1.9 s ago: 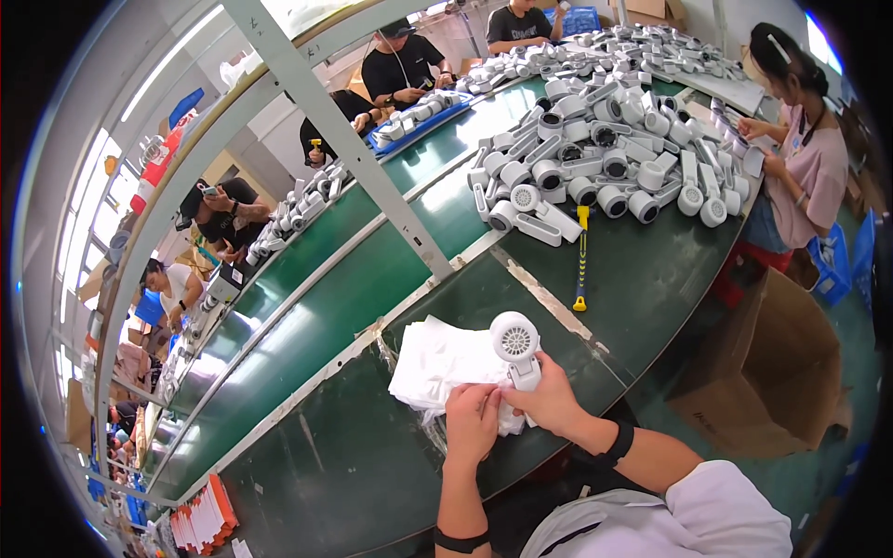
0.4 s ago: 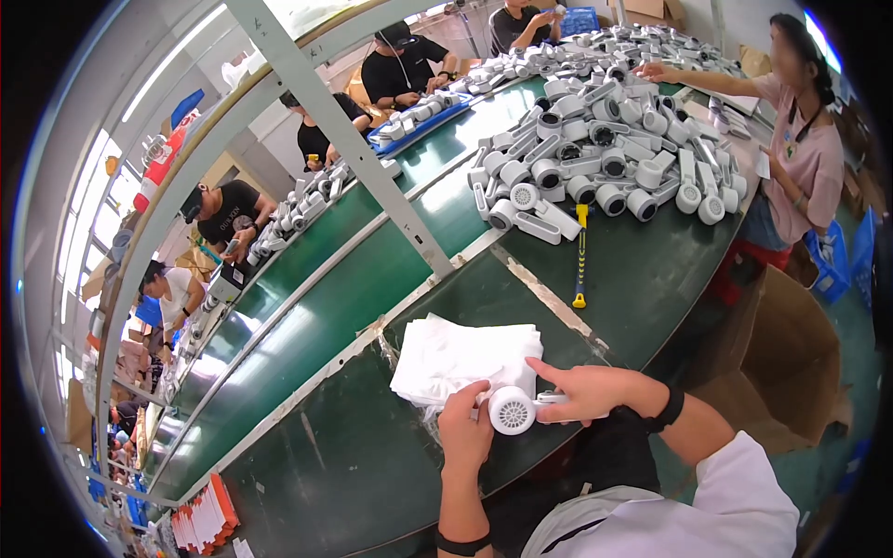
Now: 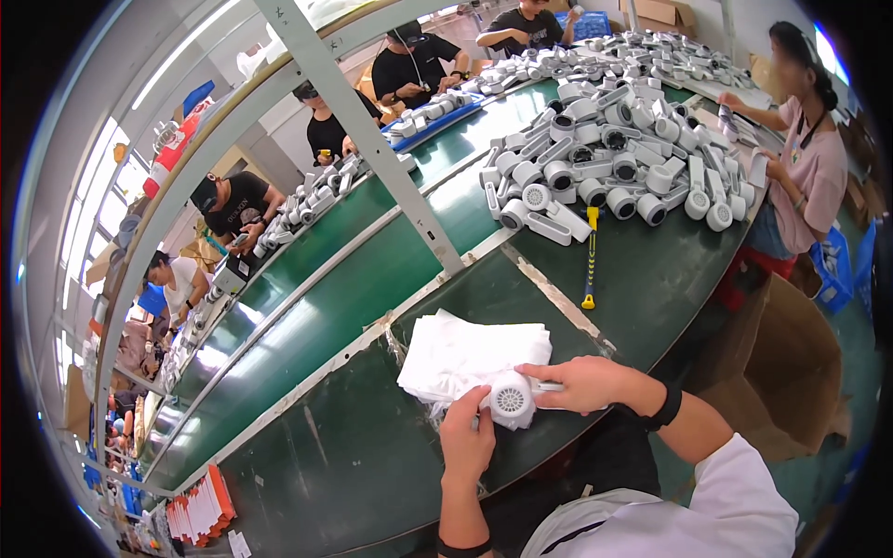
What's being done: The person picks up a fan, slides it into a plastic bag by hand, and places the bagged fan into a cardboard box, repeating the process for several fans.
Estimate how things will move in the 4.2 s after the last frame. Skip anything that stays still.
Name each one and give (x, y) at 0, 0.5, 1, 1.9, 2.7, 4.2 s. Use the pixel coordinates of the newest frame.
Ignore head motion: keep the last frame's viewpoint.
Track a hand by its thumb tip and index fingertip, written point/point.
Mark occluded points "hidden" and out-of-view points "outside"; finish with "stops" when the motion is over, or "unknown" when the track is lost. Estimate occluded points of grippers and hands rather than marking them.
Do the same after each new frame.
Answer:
white handheld fan: (525, 398) (524, 399) (513, 388) (507, 381) (522, 374) (354, 465)
clear plastic bag: (481, 384) (485, 384) (488, 383) (493, 377) (514, 371) (355, 466)
left hand: (487, 407)/(488, 388) (493, 414)/(484, 391) (505, 411)/(508, 404) (516, 407)/(519, 397) (528, 433)/(523, 416) (372, 462)/(328, 462)
right hand: (539, 403)/(521, 368) (539, 406)/(527, 368) (531, 402)/(529, 355) (523, 398)/(521, 345) (534, 381)/(534, 367) (677, 221)/(675, 204)

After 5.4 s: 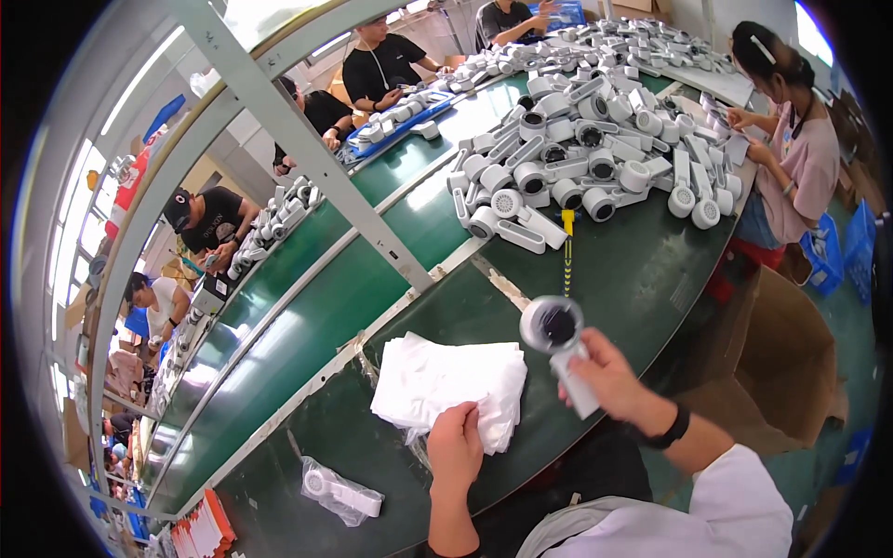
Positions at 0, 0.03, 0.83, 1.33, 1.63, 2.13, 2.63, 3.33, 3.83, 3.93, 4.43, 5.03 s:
white handheld fan: (561, 349) (554, 363) (506, 438) (502, 414) (495, 424) (494, 408) (486, 415) (496, 420) (499, 414) (501, 409) (470, 441) (425, 447)
clear plastic bag: (463, 391) (464, 391) (453, 401) (457, 406) (460, 409) (468, 406) (465, 409) (467, 409) (475, 410) (483, 407) (477, 445) (434, 442)
left hand: (476, 411)/(472, 407) (476, 409)/(472, 404) (466, 419)/(467, 414) (458, 428)/(457, 424) (464, 426)/(458, 422) (470, 432)/(469, 422) (471, 437)/(474, 426) (453, 434)/(455, 433) (488, 439)/(485, 438) (500, 451)/(499, 452) (483, 450)/(483, 431) (430, 454)/(440, 429)
right hand: (567, 359)/(564, 340) (557, 376)/(555, 358) (528, 437)/(494, 382) (522, 421)/(502, 380) (516, 431)/(498, 388) (517, 415)/(503, 369) (507, 424)/(486, 383) (501, 417)/(490, 399) (504, 406)/(492, 394) (507, 406)/(497, 393) (492, 445)/(484, 407) (503, 438)/(500, 429)

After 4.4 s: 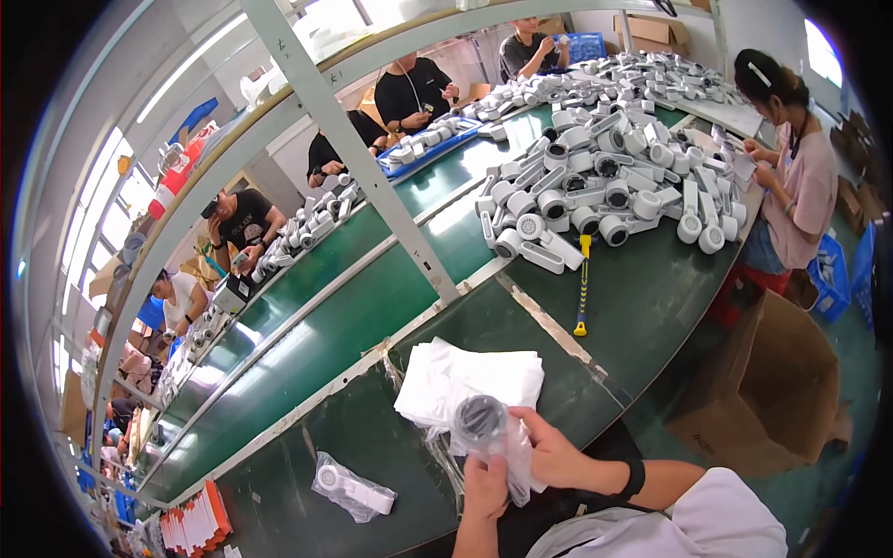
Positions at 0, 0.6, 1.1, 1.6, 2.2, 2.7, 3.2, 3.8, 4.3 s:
white handheld fan: (487, 437) (445, 441) (361, 466) (360, 473) stops
white handheld fan: (709, 227) (709, 227) (709, 227) (709, 227) (704, 228) (705, 247) (608, 372) (604, 386) (530, 430)
clear plastic bag: (494, 441) (455, 434) (362, 463) (363, 477) stops
left hand: (496, 452)/(497, 434) (447, 451)/(457, 430) (388, 485)/(363, 483) (369, 491)/(342, 500) (484, 451)/(472, 431) (511, 431)/(506, 420) (494, 414)/(493, 407) (498, 420)/(495, 410) (487, 427)/(482, 411)
right hand: (507, 444)/(500, 410) (517, 437)/(515, 428) (537, 450)/(532, 444) (608, 390)/(604, 383) (698, 218)/(712, 215) (717, 235)/(710, 223) (624, 383)/(615, 354) (605, 423)/(609, 369) (551, 441)/(542, 408)

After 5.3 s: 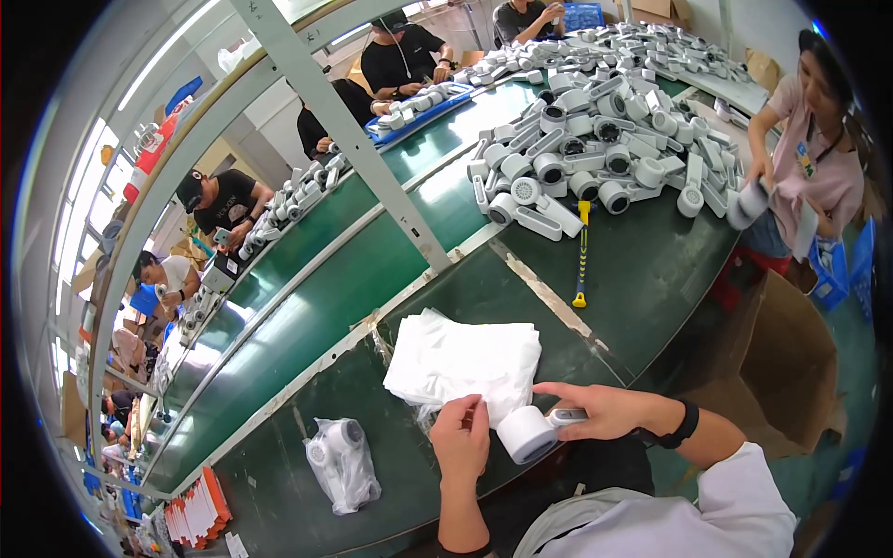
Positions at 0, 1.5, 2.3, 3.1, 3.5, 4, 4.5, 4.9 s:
white handheld fan: (540, 428) (527, 393) (518, 394) (541, 385) (551, 378) (497, 414) (472, 430) (434, 434)
clear plastic bag: (474, 379) (489, 387) (495, 383) (518, 364) (536, 369) (482, 403) (464, 415) (432, 422)
left hand: (483, 407)/(476, 396) (502, 422)/(502, 414) (527, 413)/(524, 404) (506, 418)/(505, 414) (516, 442)/(505, 418) (496, 415)/(495, 392) (476, 422)/(499, 405) (449, 429)/(449, 405)
right hand: (560, 437)/(537, 384) (539, 399)/(525, 365) (535, 403)/(526, 362) (538, 384)/(524, 389) (543, 381)/(527, 383) (518, 399)/(509, 396) (503, 418)/(501, 407) (527, 429)/(532, 427)

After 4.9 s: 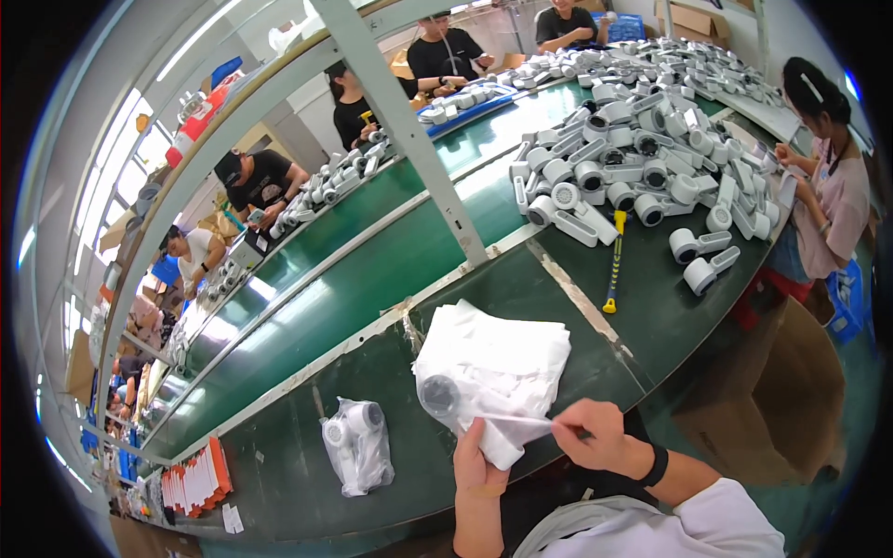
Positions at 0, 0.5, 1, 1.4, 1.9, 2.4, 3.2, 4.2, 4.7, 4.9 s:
white handheld fan: (467, 418) (303, 458) (323, 451) stops
white handheld fan: (709, 271) (709, 271) (709, 271) (715, 275) (696, 317) (557, 362) (574, 354) (549, 399) (552, 390) (554, 384)
clear plastic bag: (467, 406) (299, 454) (320, 450) stops
clear plastic bag: hidden hidden hidden hidden (514, 362) (503, 365) (504, 366) (507, 379) (526, 381) (540, 376)
left hand: (477, 417)/(479, 394) (321, 472)/(302, 473) (316, 462)/(293, 461) (514, 410)/(507, 393) (524, 385)/(519, 383) (520, 381)/(516, 376) (514, 388)/(516, 380) (510, 411)/(508, 398) (540, 419)/(541, 412) (564, 434)/(566, 427)
right hand: (555, 423)/(560, 422) (572, 430)/(576, 427) (654, 349)/(655, 341) (726, 281)/(716, 261) (682, 343)/(677, 325) (542, 403)/(552, 379) (570, 385)/(584, 357) (567, 412)/(554, 372) (556, 402)/(557, 372) (552, 400)/(557, 372)

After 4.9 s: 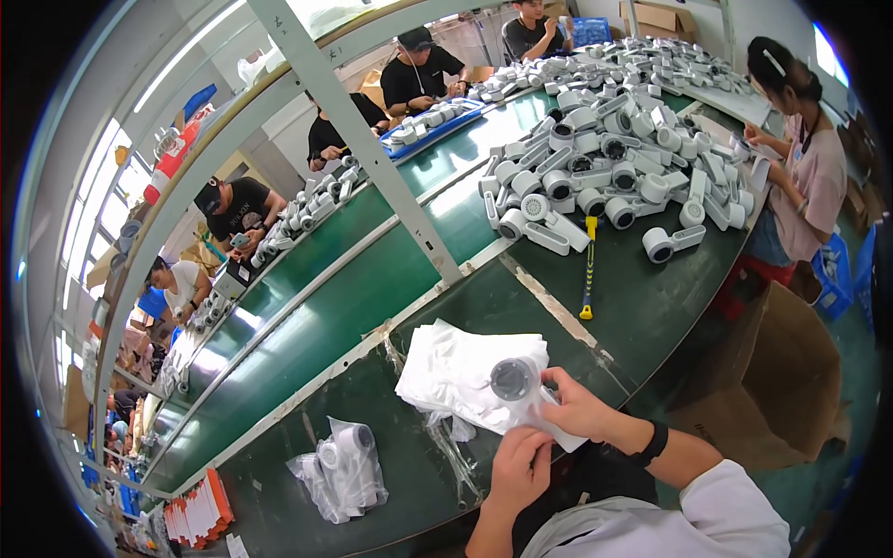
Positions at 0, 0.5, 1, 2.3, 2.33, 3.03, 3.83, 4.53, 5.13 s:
white handheld fan: (530, 396) (504, 414) (461, 436) (303, 488) stops
white handheld fan: (670, 243) (670, 243) (670, 243) (670, 243) (670, 243) (670, 243) (624, 287) (625, 286) (613, 299)
clear plastic bag: (512, 391) (507, 414) (456, 426) (295, 484) stops
left hand: (545, 444)/(545, 438) (511, 428)/(510, 409) (472, 441)/(493, 428) (365, 489)/(330, 481) (375, 488)/(337, 480) (372, 490)/(344, 494) (366, 501)/(332, 497) (371, 487)/(342, 494) (369, 486)/(343, 494)
right hand: (530, 412)/(533, 384) (527, 419)/(528, 377) (529, 427)/(528, 421) (536, 446)/(541, 446) (536, 446)/(542, 446) (533, 450)/(539, 452) (647, 304)/(647, 275) (642, 307)/(647, 287) (606, 398)/(607, 395)

